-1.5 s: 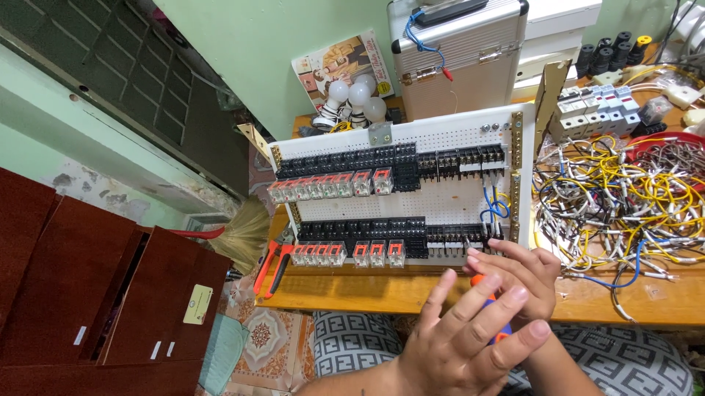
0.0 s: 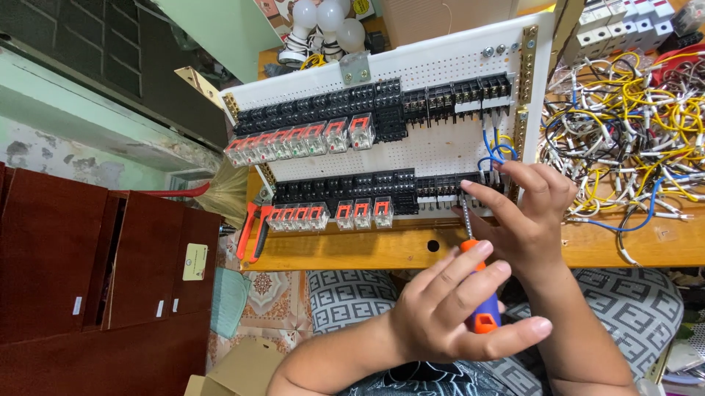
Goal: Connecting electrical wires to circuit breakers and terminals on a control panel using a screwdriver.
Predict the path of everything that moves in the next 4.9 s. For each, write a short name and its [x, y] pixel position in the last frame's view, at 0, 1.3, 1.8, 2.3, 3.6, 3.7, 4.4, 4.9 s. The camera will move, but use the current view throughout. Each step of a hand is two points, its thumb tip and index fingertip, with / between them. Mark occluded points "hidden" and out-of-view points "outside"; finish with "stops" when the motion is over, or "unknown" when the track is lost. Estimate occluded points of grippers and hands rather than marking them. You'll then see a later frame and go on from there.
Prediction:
orange and blue screwdriver: [471, 249] [473, 150] [486, 152] [493, 157] [470, 153] [476, 155] [462, 155] [444, 154]
left hand: [516, 311]/[539, 328] [485, 196]/[508, 193] [505, 212]/[518, 175] [500, 205]/[537, 188] [519, 200]/[481, 178] [531, 227]/[502, 163] [493, 205]/[462, 182] [454, 191]/[431, 179]
right hand: [469, 196]/[466, 185] [469, 199]/[471, 185] [474, 204]/[476, 188] [473, 200]/[472, 183] [465, 205]/[480, 196] [467, 209]/[470, 188] stops

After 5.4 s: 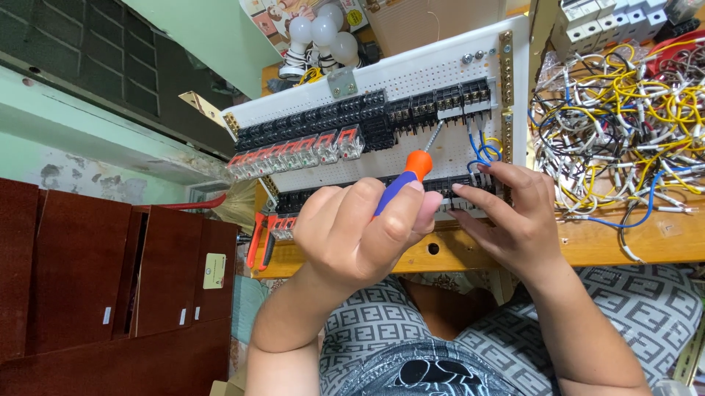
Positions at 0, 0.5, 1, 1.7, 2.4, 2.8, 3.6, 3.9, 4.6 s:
orange and blue screwdriver: [419, 164] [429, 153] [434, 149] [418, 221] [409, 264] [416, 235] stops
short yellow wire with white ends: hidden hidden hidden hidden hidden hidden [608, 104] [607, 106] [459, 237]
left hand: [437, 202]/[415, 192] [438, 189]/[456, 179] [466, 180]/[488, 130] [480, 192]/[446, 143] [392, 280]/[391, 273] [398, 250]/[403, 242] [412, 260]/[400, 236] [414, 258]/[402, 236] [448, 265]/[450, 250]
right hand: [457, 205]/[458, 188] [460, 207]/[463, 187] [464, 206]/[467, 186] [465, 206]/[472, 188] [556, 190]/[576, 140] [573, 171]/[594, 147] [628, 115]/[631, 108] [630, 120]/[632, 125] [477, 231]/[482, 224]

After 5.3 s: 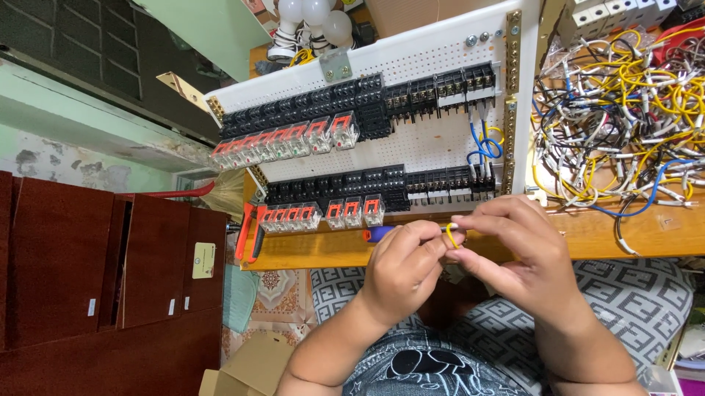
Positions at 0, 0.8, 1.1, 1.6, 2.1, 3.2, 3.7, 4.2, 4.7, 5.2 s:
short yellow wire with white ends: [451, 235] [463, 231] [504, 239] [679, 72] hidden hidden hidden hidden hidden hidden
short yellow wire with white ends: hidden hidden hidden hidden hidden [408, 292] [486, 189] [480, 262] [479, 240] [435, 160]
left hand: [444, 242]/[458, 232] [452, 258]/[447, 252] [477, 266]/[471, 245] [398, 269]/[397, 256] [405, 263]/[405, 252] [384, 310]/[391, 249] [441, 271]/[455, 263] [475, 259]/[478, 245] [464, 215]/[478, 217] [467, 161]/[462, 159]
right hand: [453, 253]/[459, 220] [467, 248]/[467, 248] [506, 244]/[500, 243] [672, 73]/[672, 72] [628, 123]/[648, 121] [455, 315]/[449, 309] [528, 220]/[538, 220] [519, 305]/[522, 291] [541, 302]/[558, 268] [477, 187]/[491, 174]

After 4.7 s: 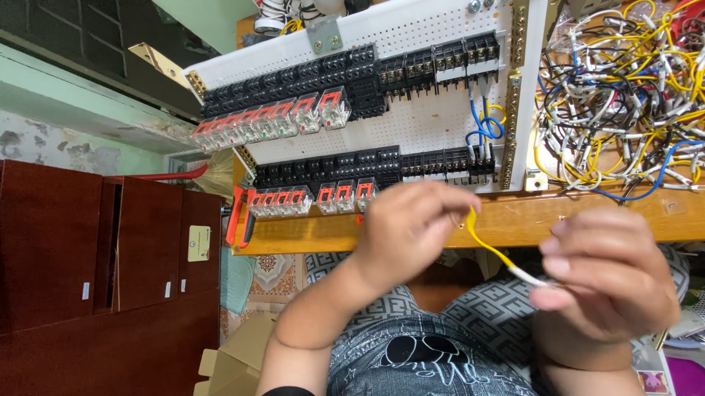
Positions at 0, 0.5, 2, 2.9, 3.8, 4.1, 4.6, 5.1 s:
short yellow wire with white ends: [475, 232] [430, 146] [459, 259] [445, 243] [433, 247] [435, 245] [445, 219] [449, 221]
left hand: [459, 205]/[474, 208] [464, 147]/[459, 145] [454, 284]/[450, 267] [435, 250]/[415, 256] [420, 251]/[413, 251] [424, 250]/[422, 244] [436, 234]/[433, 227] [446, 240]/[442, 229]
right hand: [537, 298]/[557, 263] [474, 175]/[490, 161] [453, 240]/[459, 233] [457, 260]/[470, 193] [445, 256]/[443, 248] [454, 256]/[454, 246] [447, 238]/[455, 209] [443, 239]/[461, 204]

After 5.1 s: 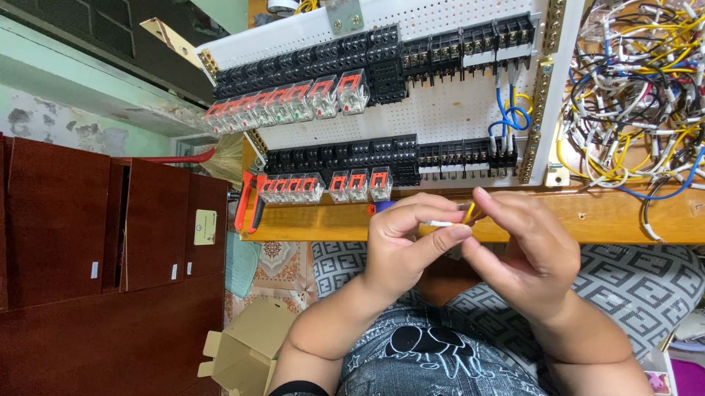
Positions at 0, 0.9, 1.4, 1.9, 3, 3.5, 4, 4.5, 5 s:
short yellow wire with white ends: [469, 212] [495, 181] [513, 154] [503, 129] [498, 159] [502, 144] [510, 152] [495, 119] [504, 120]
left hand: [465, 232]/[462, 220] [478, 183]/[484, 168] [495, 150]/[498, 130] [483, 127]/[496, 112] [475, 155]/[485, 143] [479, 140]/[488, 130] [488, 156]/[497, 147] [465, 127]/[486, 117] [468, 131]/[499, 116]
right hand: [462, 231]/[483, 196] [489, 192]/[514, 182] [491, 181]/[532, 155] [495, 154]/[511, 141] [484, 194]/[533, 179] [489, 174]/[515, 160] [488, 171]/[528, 156] [485, 169]/[517, 143] [483, 170]/[513, 145]

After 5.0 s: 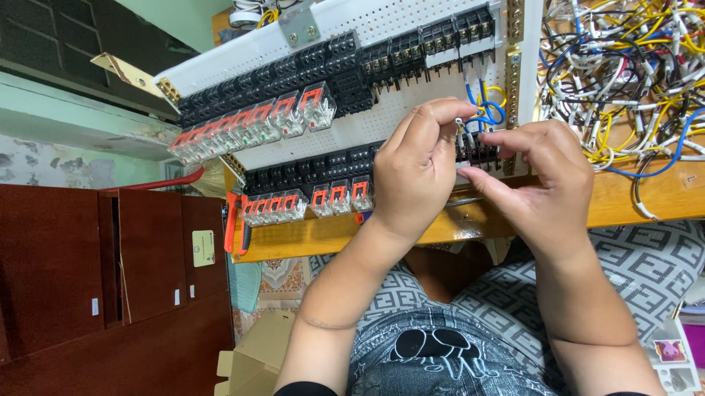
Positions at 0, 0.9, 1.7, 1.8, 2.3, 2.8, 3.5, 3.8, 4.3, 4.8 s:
orange and blue screwdriver: [363, 218] [363, 218] [363, 218] [407, 212] [398, 262] [438, 226] [470, 232] [481, 236] [471, 229] [472, 228]
short yellow wire with white ends: [476, 114] [475, 115] [468, 119] [469, 120] [466, 128] stops
left hand: [441, 129]/[469, 111] [459, 123]/[441, 88] [418, 242]/[415, 226] [400, 236]/[393, 215] [371, 297]/[343, 279] [438, 278]/[427, 297] [507, 300]/[514, 313] [518, 296]/[553, 336] [493, 308]/[515, 327] [490, 336]/[507, 328]
right hand: [462, 167]/[489, 138] [478, 116]/[481, 94] [467, 96]/[477, 93] [468, 93]/[478, 90] [459, 105]/[468, 101] [459, 107]/[466, 105] [458, 113]/[466, 112] stops

